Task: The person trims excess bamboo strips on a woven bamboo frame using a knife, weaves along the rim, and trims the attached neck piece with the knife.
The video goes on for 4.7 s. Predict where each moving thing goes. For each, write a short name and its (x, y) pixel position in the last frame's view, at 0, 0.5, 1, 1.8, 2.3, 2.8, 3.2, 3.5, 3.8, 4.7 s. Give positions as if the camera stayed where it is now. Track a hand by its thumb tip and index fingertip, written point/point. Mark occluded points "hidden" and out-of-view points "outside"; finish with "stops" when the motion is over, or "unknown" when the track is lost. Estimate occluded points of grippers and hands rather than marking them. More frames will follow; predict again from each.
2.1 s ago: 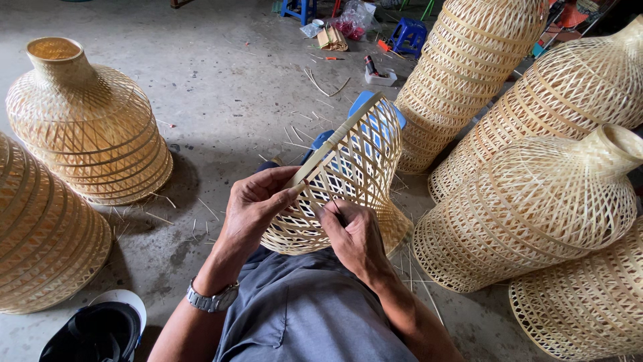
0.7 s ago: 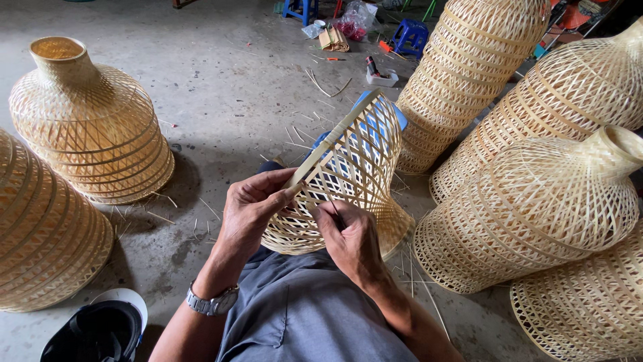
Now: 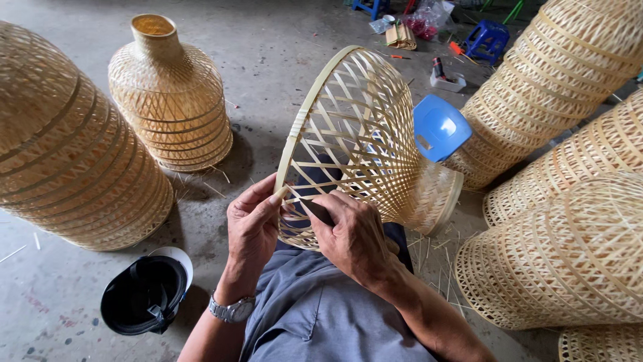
left hand: (274, 196)/(280, 175) (262, 189)/(273, 178) (270, 193)/(275, 178) (270, 191)/(280, 183) (273, 191)/(282, 181) (270, 192)/(280, 182) (278, 196)/(281, 180) (279, 199)/(282, 180) stops

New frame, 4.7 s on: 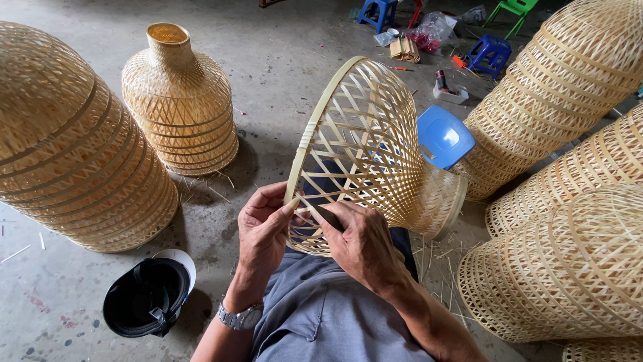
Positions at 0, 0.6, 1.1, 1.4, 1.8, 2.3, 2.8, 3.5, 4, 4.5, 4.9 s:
woven bamboo lampshade frame: (369, 157) (367, 155) (369, 154) (370, 155) (371, 156) (366, 155) (348, 154) stops
wooden-handled knife: (333, 219) (334, 218) (335, 216) (334, 215) (334, 219) (336, 221) (446, 203) (446, 203) (446, 200) (445, 201) (450, 197)
left hand: (287, 205)/(290, 185) (278, 193)/(289, 189) (282, 191)/(292, 186) (282, 193)/(293, 187) (295, 193)/(297, 181) (296, 193)/(296, 179) (279, 184)/(277, 170) (271, 182)/(270, 169) (273, 182)/(273, 170) (269, 177)/(273, 168) (270, 177)/(276, 168)
right hand: (317, 217)/(319, 213) (319, 215)/(323, 212) (320, 213)/(321, 210) (321, 214)/(328, 211) (321, 219)/(327, 211) (331, 221)/(332, 208) (413, 190)/(434, 206) (412, 188)/(420, 184) (416, 189)/(422, 189) (413, 188)/(419, 185) (416, 188)/(425, 194)

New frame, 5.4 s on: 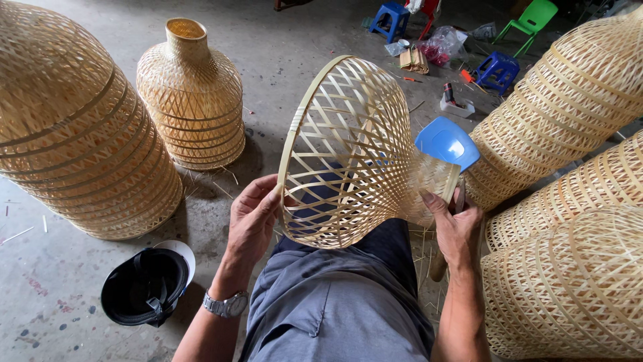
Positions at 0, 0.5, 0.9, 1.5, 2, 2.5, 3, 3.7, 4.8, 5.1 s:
woven bamboo lampshade frame: (357, 157) (357, 158) (381, 166) (409, 202) (417, 206) (417, 208) (418, 208) (423, 209) stops
wooden-handled knife: (457, 208) (454, 208) (477, 217) (407, 226) (428, 227) (430, 229) (424, 228) (417, 227) (407, 247) (400, 239)
left hand: (275, 192)/(284, 178) (284, 193)/(288, 181) (315, 177)/(323, 158) (375, 178)/(384, 167) (380, 183)/(393, 179) (375, 191)/(389, 183) (373, 196)/(386, 188) (378, 194)/(383, 189) stops
right hand: (424, 193)/(432, 195) (423, 195)/(428, 196) (452, 201)/(459, 209) (390, 220)/(399, 188) (409, 213)/(417, 213) (410, 217)/(421, 215) (406, 215)/(414, 221) (398, 215)/(411, 212) (389, 228)/(406, 204) (384, 220)/(394, 202)

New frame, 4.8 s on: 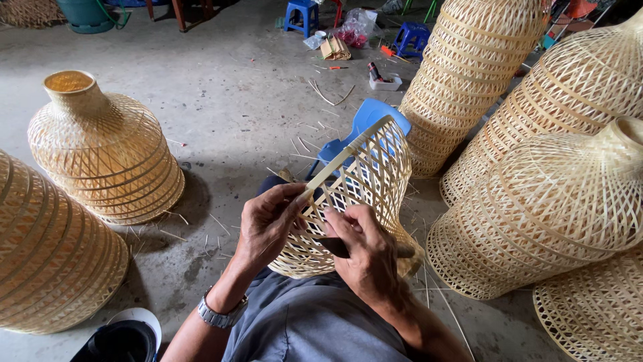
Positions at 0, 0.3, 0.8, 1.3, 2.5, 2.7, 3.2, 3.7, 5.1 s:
woven bamboo lampshade frame: (352, 201) (351, 201) (349, 200) (344, 196) (340, 202) (340, 205) (335, 204) (329, 204) (328, 204)
wooden-handled knife: (342, 247) (334, 241) (334, 241) (334, 247) (424, 224) (420, 241) (421, 256) (422, 250) (423, 248)
left hand: (304, 200)/(308, 189) (303, 201)/(309, 191) (308, 199)/(307, 190) (297, 193)/(297, 185) (276, 195)/(271, 178) (272, 205)/(270, 185) (262, 205)/(258, 187) (256, 204)/(257, 181) (272, 193)/(278, 174)
right hand: (323, 233)/(327, 207) (316, 226)/(317, 208) (320, 221)/(321, 207) (326, 241)/(317, 209) (401, 213)/(425, 201) (394, 235)/(414, 216) (403, 245)/(412, 237) (399, 244)/(402, 229) (399, 246)/(402, 227)

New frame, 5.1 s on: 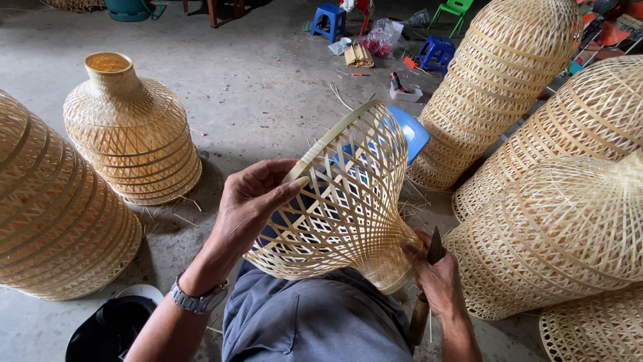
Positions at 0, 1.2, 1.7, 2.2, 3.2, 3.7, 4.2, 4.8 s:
woven bamboo lampshade frame: (345, 202) (341, 202) (365, 178) (362, 162) (360, 131) (354, 134) (357, 130) (357, 118)
wooden-handled knife: (433, 256) (432, 256) (437, 248) (434, 222) (444, 127) (428, 104) (431, 100) (428, 81)
left hand: (296, 184)/(302, 167) (303, 175)/(306, 167) (315, 169)/(317, 157) (307, 150)/(305, 140) (303, 151)/(312, 147) (296, 146)/(307, 136) (301, 152)/(314, 153) (305, 146)/(311, 141)
right hand: (409, 251)/(414, 234) (407, 249)/(413, 231) (412, 240)/(422, 219) (408, 210)/(429, 193) (422, 117)/(432, 105) (404, 106)/(416, 96) (408, 103)/(418, 88) (404, 86)/(412, 65)

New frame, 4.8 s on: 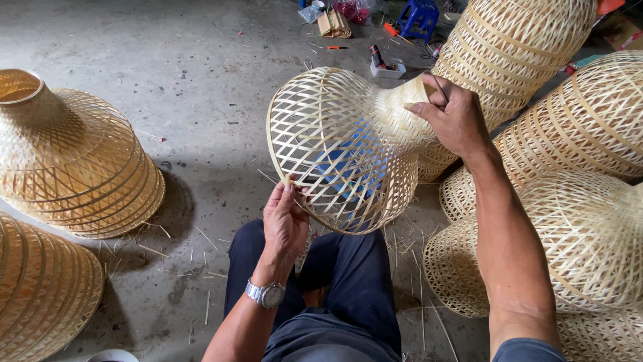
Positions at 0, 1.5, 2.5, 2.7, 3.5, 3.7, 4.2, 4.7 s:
woven bamboo lampshade frame: (351, 147) (384, 160) (378, 156) (370, 155) (335, 218) (326, 222) (335, 223) (333, 224)
wooden-handled knife: (444, 101) (462, 59) (467, 56) (467, 59) (418, 211) (440, 259) (364, 274) (360, 279)
left hand: (287, 184)/(294, 175) (304, 190)/(320, 185) (323, 204)/(322, 192) (311, 200)/(310, 190) (269, 209)/(264, 181) (279, 212)/(272, 183) (282, 216)/(272, 187) (281, 215)/(272, 188)
right hand: (411, 106)/(422, 75) (433, 82)/(454, 68) (441, 82)/(458, 84) (439, 86)/(456, 90) (423, 213)/(424, 225) (397, 224)/(405, 219) (330, 252)/(330, 231) (342, 253)/(330, 236)

